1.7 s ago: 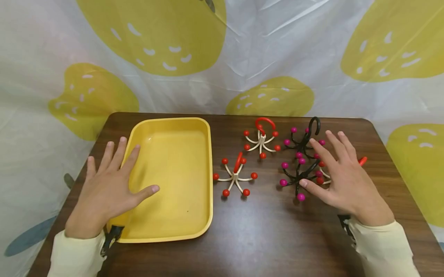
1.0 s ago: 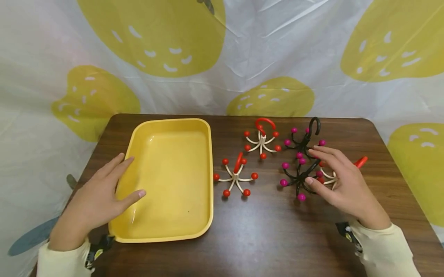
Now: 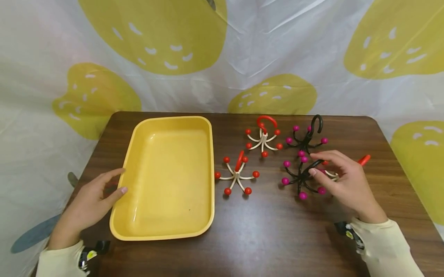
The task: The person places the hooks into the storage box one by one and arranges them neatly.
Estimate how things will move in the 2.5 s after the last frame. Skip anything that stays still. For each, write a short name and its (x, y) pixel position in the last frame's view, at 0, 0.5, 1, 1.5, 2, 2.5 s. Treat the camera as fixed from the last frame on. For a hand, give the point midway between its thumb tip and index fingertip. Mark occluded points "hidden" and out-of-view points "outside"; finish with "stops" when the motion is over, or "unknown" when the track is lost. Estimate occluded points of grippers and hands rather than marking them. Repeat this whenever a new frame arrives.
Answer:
black hook with pink balls: (302, 177) (302, 176) (302, 177) (301, 177) (299, 168) (286, 156)
right hand: (308, 163) (310, 162) (310, 163) (312, 161) (313, 149) (302, 132)

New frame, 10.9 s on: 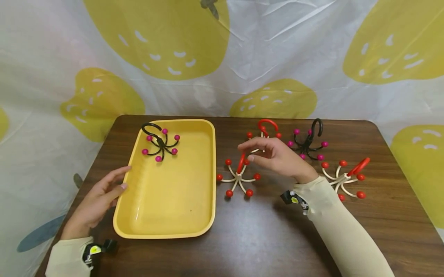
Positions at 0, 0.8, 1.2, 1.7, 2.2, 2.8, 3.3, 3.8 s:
white hook with red balls: (239, 176) (238, 176) (238, 173) (242, 169) (245, 160) (234, 151) (225, 146) (214, 142)
right hand: (245, 153) (243, 158) (244, 156) (248, 150) (248, 140) (235, 131) (224, 125) (210, 121)

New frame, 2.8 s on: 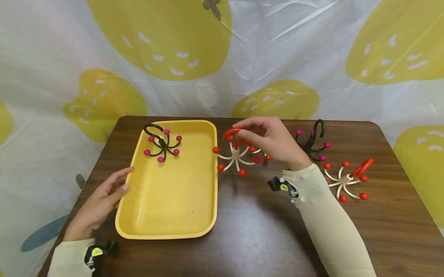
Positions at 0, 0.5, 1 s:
white hook with red balls: (236, 152) (227, 147) (216, 142)
right hand: (237, 132) (226, 126) (212, 122)

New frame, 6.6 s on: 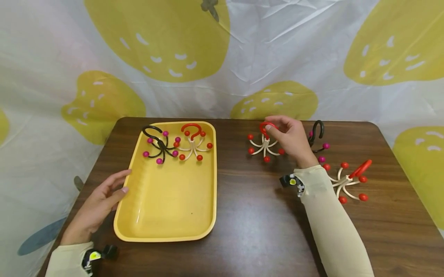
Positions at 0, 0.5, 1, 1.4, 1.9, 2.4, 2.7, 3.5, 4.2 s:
white hook with red balls: (266, 142) (265, 142) (263, 142) (262, 142) (260, 141) (254, 141) (250, 141) (227, 146) (210, 152)
right hand: (266, 124) (266, 124) (266, 124) (266, 123) (263, 121) (258, 120) (253, 120) (227, 126) (205, 132)

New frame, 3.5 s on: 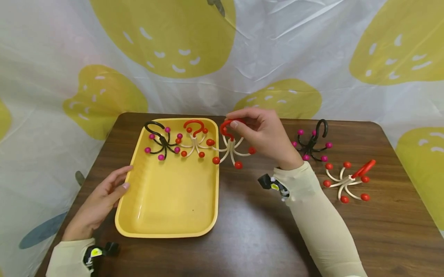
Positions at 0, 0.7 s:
white hook with red balls: (231, 144) (213, 149)
right hand: (231, 123) (209, 128)

